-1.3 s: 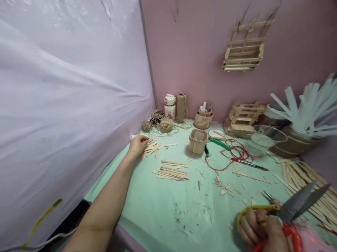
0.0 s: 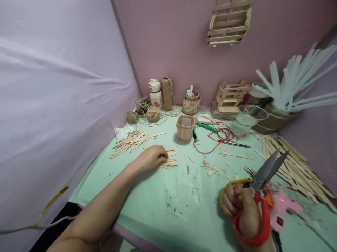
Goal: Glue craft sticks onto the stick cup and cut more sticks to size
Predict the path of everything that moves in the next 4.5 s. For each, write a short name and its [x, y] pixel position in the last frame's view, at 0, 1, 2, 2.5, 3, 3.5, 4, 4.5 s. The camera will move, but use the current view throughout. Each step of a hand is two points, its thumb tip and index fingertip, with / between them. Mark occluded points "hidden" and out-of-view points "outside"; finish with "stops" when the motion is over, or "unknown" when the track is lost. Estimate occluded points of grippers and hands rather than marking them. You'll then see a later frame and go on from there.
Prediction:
scissors with red and yellow handles: [254, 188] [251, 188] [252, 217] [252, 234] [238, 219] [239, 218] [237, 216] [235, 217]
wooden craft stick with a dark mark: hidden hidden [206, 168] [218, 204] [218, 205] [220, 207] [217, 207] [217, 209]
left hand: [167, 158]/[168, 160] [167, 157]/[167, 162] [210, 163]/[208, 163] [223, 190]/[219, 187] [225, 190]/[221, 191] [225, 191]/[221, 193] [227, 191]/[222, 195] [227, 195]/[222, 199]

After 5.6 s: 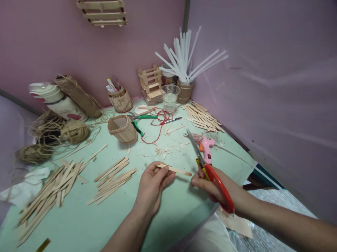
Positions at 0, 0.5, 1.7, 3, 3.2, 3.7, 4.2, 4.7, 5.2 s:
scissors with red and yellow handles: [203, 165] [203, 151] [193, 176] [187, 184] [186, 184] [187, 184] [191, 174] [197, 162] [199, 164]
wooden craft stick with a dark mark: [175, 170] [184, 177] [168, 176] [172, 184] [172, 184] [173, 186] [172, 185] [163, 169] hidden
left hand: [170, 164]/[167, 168] [187, 180]/[180, 176] [170, 164]/[173, 167] [174, 168]/[175, 174] [174, 168]/[175, 173] [176, 169]/[177, 176] [174, 168]/[174, 173] [166, 166]/[165, 159] [72, 171]/[72, 165]
right hand: [190, 178]/[198, 183] [190, 162]/[196, 163] [186, 187]/[199, 192] [184, 207]/[194, 202] [180, 201]/[191, 203] [180, 191]/[193, 200] [186, 174]/[196, 191] [195, 161]/[190, 172] [196, 162]/[192, 176]

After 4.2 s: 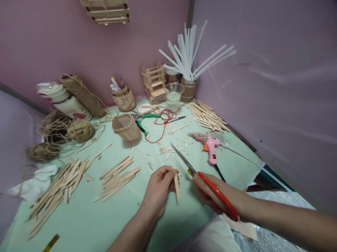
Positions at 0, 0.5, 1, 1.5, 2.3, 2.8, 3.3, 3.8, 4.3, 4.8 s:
scissors with red and yellow handles: [196, 174] [203, 162] [204, 164] [205, 163] [203, 163] [199, 172] [195, 181] [194, 181] stops
wooden craft stick with a dark mark: [176, 185] [167, 168] hidden hidden hidden hidden hidden hidden hidden hidden
wooden craft stick: hidden hidden hidden hidden hidden [173, 173] [178, 180] [180, 184] [179, 186] [179, 186]
left hand: [178, 168]/[178, 173] [171, 166]/[169, 158] [78, 169]/[78, 163] [126, 175]/[130, 177] [124, 172]/[127, 176] [175, 158]/[173, 159] [178, 164]/[175, 166] [179, 166]/[177, 167] stops
right hand: [191, 175]/[201, 192] [200, 161]/[195, 172] [201, 162]/[197, 176] [198, 163]/[197, 176] [198, 162]/[197, 176] unknown

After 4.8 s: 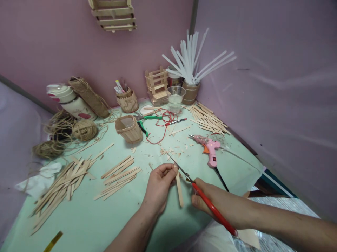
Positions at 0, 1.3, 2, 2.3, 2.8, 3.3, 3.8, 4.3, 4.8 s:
scissors with red and yellow handles: [192, 182] [193, 183] [210, 159] [212, 149] [198, 166] [195, 181] stops
wooden craft stick: [179, 187] [181, 188] [181, 167] [188, 171] [180, 178] [179, 179] [180, 181] [179, 184] [180, 185]
left hand: [181, 166]/[179, 169] [182, 168]/[180, 173] [174, 162]/[167, 164] [185, 174]/[180, 170] [184, 170]/[182, 173] [182, 168]/[179, 168] [181, 168]/[178, 170] [183, 170]/[181, 173] [183, 171]/[180, 175]
right hand: [187, 198]/[199, 200] [184, 193]/[200, 201] [194, 173]/[199, 174] [198, 162]/[202, 163] [190, 178]/[202, 181] [191, 196]/[202, 197] [190, 198]/[201, 198] [188, 196]/[200, 201] [186, 193]/[200, 200]

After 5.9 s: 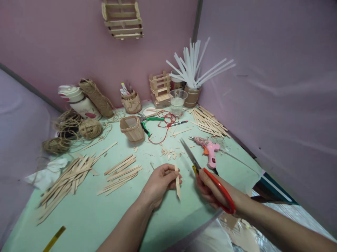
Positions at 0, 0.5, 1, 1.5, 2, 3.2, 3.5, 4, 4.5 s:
scissors with red and yellow handles: [200, 171] [201, 161] [204, 161] [202, 160] stops
wooden craft stick: [177, 183] [167, 173] hidden hidden hidden hidden hidden hidden hidden
left hand: [182, 171]/[179, 172] [172, 162]/[170, 158] [83, 153]/[79, 148] [128, 171]/[131, 174] [127, 174]/[129, 178] [121, 178]/[124, 180] [122, 178]/[125, 180] [116, 169]/[120, 170] [117, 168]/[121, 167]
right hand: [197, 167]/[203, 188] [203, 156]/[197, 170] [204, 157]/[199, 173] [203, 157]/[198, 172] [203, 157]/[199, 173] [198, 158]/[198, 173] [198, 159]/[198, 173] [196, 161]/[200, 175] [194, 161]/[199, 175]

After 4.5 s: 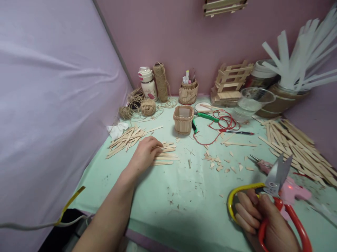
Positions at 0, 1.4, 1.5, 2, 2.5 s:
scissors with red and yellow handles: [270, 193] [271, 199] [281, 208] [253, 218] [244, 208]
wooden craft stick: hidden [180, 171] [200, 175] [230, 195] [226, 191]
left hand: [160, 147]/[163, 148] [191, 161]/[188, 160] [212, 167]/[205, 162] [239, 182]/[231, 182] [235, 177]/[226, 180]
right hand: [257, 188]/[257, 210] [281, 201]/[259, 217] [322, 238]/[260, 228] [237, 236]/[255, 242] [233, 226]/[249, 229]

